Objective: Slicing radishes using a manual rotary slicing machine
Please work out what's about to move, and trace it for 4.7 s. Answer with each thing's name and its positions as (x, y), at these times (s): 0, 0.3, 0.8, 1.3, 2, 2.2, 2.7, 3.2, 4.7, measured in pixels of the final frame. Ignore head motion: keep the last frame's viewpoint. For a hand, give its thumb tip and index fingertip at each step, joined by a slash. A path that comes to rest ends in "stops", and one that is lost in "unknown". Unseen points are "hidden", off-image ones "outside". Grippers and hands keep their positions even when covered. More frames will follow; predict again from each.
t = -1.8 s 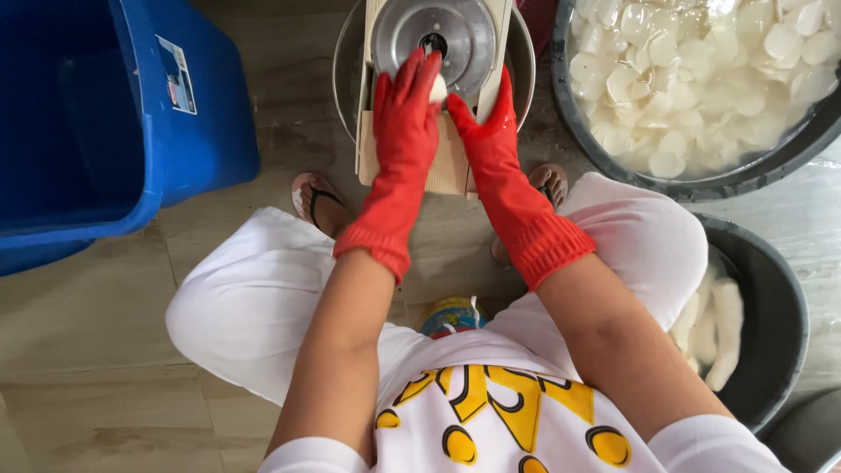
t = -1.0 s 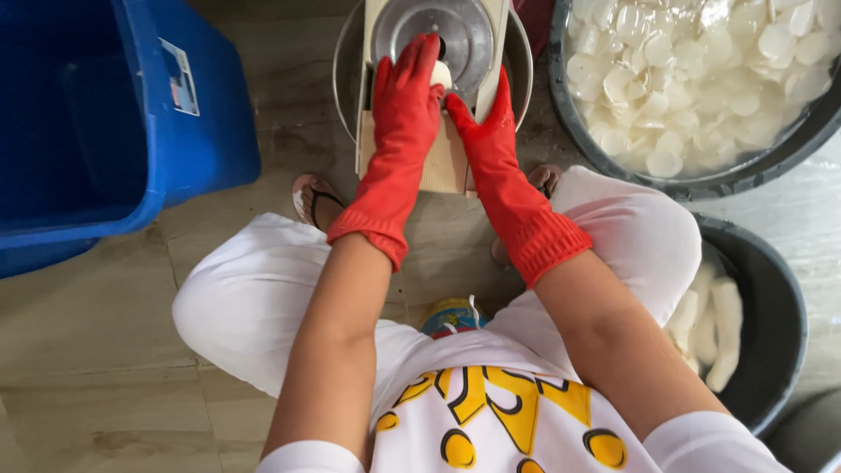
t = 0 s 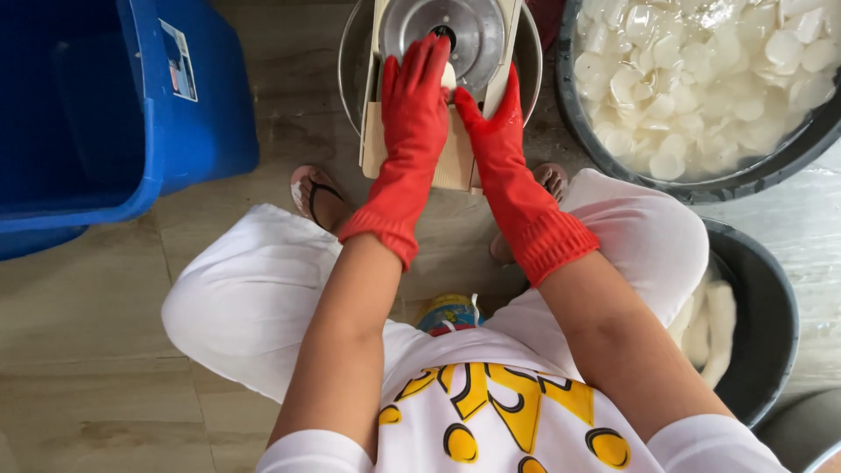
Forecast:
small white radish stub: (447, 76) (438, 122) (438, 117) (438, 121) (446, 71) (439, 123) (440, 85) (449, 82) (448, 91)
left hand: (437, 92)/(445, 40) (432, 140)/(436, 94) (433, 132)/(439, 85) (433, 137)/(439, 91) (440, 85)/(444, 32) (434, 138)/(440, 90) (428, 86)/(436, 39) (442, 85)/(448, 40) (440, 94)/(451, 51)

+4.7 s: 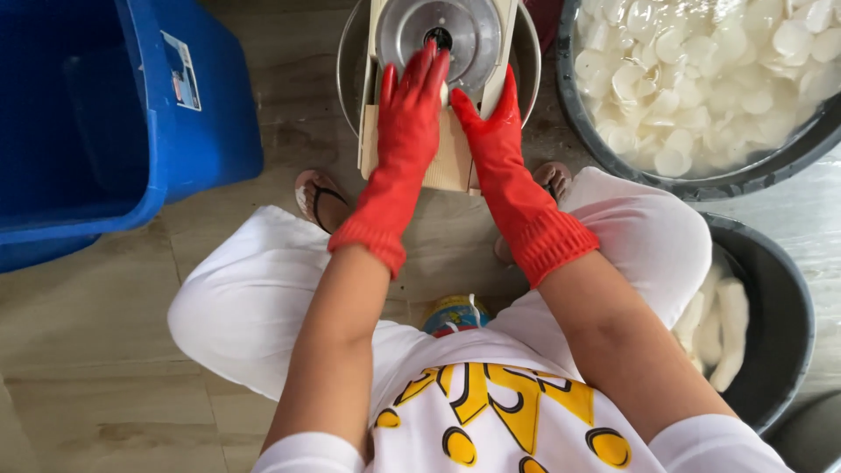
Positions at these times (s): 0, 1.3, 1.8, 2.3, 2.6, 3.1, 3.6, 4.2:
left hand: (435, 98)/(444, 55) (430, 139)/(433, 100) (433, 140)/(436, 102) (434, 139)/(438, 101) (436, 94)/(439, 51) (436, 93)/(439, 53) (430, 98)/(436, 57) (418, 79)/(418, 37)

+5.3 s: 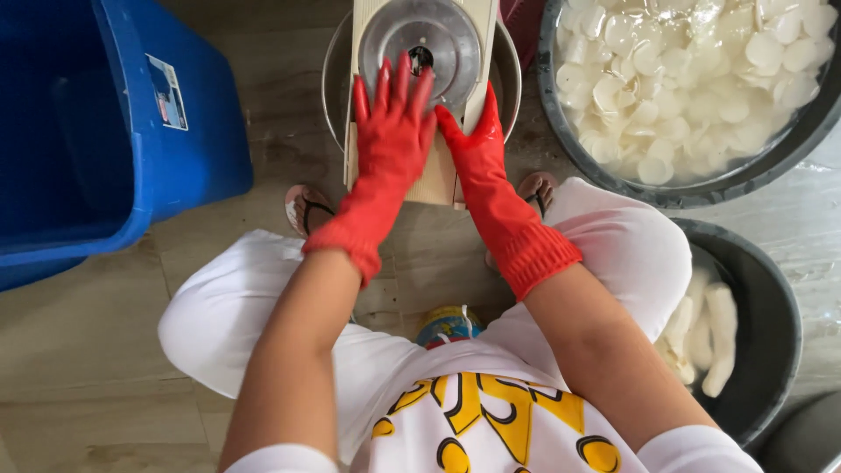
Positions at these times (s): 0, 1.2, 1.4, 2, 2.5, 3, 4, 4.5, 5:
left hand: (436, 113)/(428, 70) (436, 89)/(428, 46) (432, 71)/(425, 30) (431, 98)/(416, 56) (437, 72)/(422, 36) (443, 207)/(439, 155) (470, 116)/(460, 85) (513, 113)/(511, 75) (559, 92)/(563, 56)
right hand: (438, 115)/(482, 80) (435, 116)/(483, 82) (436, 117)/(483, 82) (436, 117)/(480, 82) (440, 120)/(486, 86) (452, 126)/(492, 100) (682, 74)/(681, 73) (700, 263)/(723, 268) (629, 274)/(648, 249)

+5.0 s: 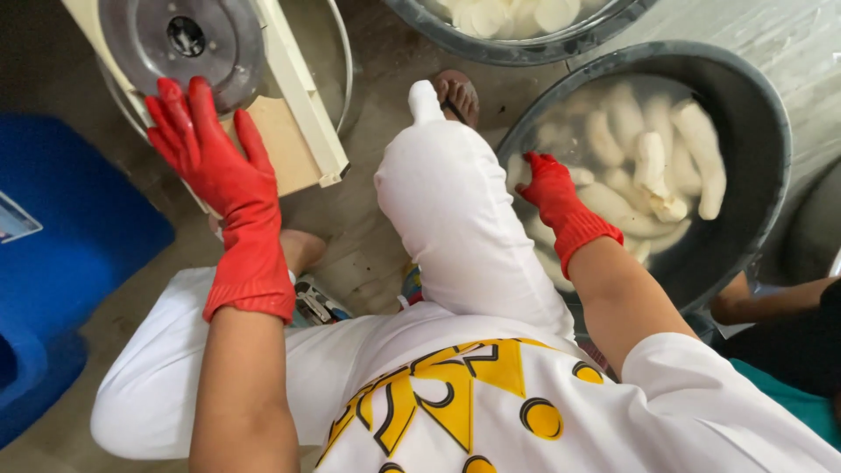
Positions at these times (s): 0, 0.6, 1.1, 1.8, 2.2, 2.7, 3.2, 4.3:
large tapered peeled white radish: (516, 173) (490, 195) (494, 191) (489, 38) (109, 116) (185, 197) (208, 194) (186, 162)
left hand: (246, 115)/(206, 83) (187, 137)/(136, 105) (187, 171)/(139, 147) (242, 194)/(173, 173) (117, 148)/outside (146, 244)/(212, 209) (194, 277)/(190, 234) (200, 219)/(140, 197)
right hand: (522, 189)/(528, 153) (501, 225)/(516, 198) (489, 230)/(492, 210) (472, 114)/(497, 67) (136, 125)/(94, 116) (218, 207)/(186, 177) (187, 195)/(163, 145) (227, 130)/(248, 70)

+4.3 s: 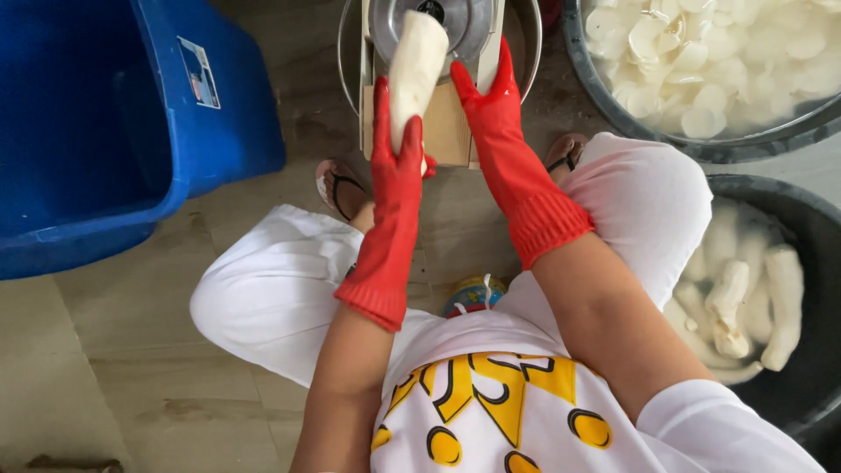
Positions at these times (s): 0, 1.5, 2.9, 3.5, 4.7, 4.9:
large tapered peeled white radish: (415, 79) (409, 90) (409, 69) (412, 109) (411, 77) (410, 83)
left hand: (414, 125)/(383, 85) (408, 139)/(375, 99) (406, 112)/(375, 76) (408, 157)/(375, 117) (408, 120)/(381, 88) (405, 127)/(375, 90)

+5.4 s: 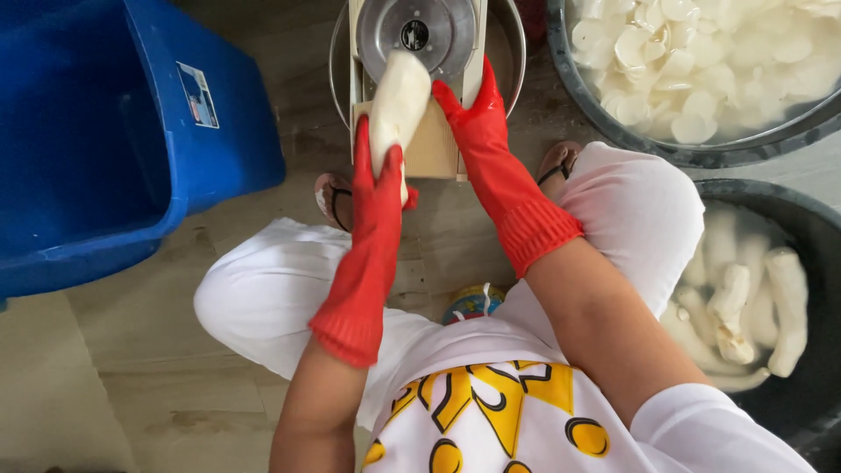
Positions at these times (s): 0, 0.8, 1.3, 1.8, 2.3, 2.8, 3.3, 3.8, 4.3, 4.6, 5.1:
large tapered peeled white radish: (398, 112) (398, 74) (399, 72) (390, 113) (426, 126) (416, 129) (390, 133) (409, 110) (408, 102) (408, 154) (408, 140)
left hand: (394, 154)/(362, 121) (397, 114)/(367, 88) (392, 110)/(367, 85) (368, 159)/(426, 158) (415, 187)/(424, 152) (415, 203)/(411, 161) (398, 167)/(369, 132) (431, 151)/(381, 102) (431, 143)/(384, 92) (429, 195)/(385, 146) (429, 180)/(387, 135)
right hand: (435, 89)/(479, 52) (436, 88)/(477, 51) (435, 91)/(476, 54) (465, 67)/(462, 36) (416, 94)/(435, 29) (458, 65)/(420, 65) (452, 74)/(447, 53) (441, 90)/(478, 54) stops

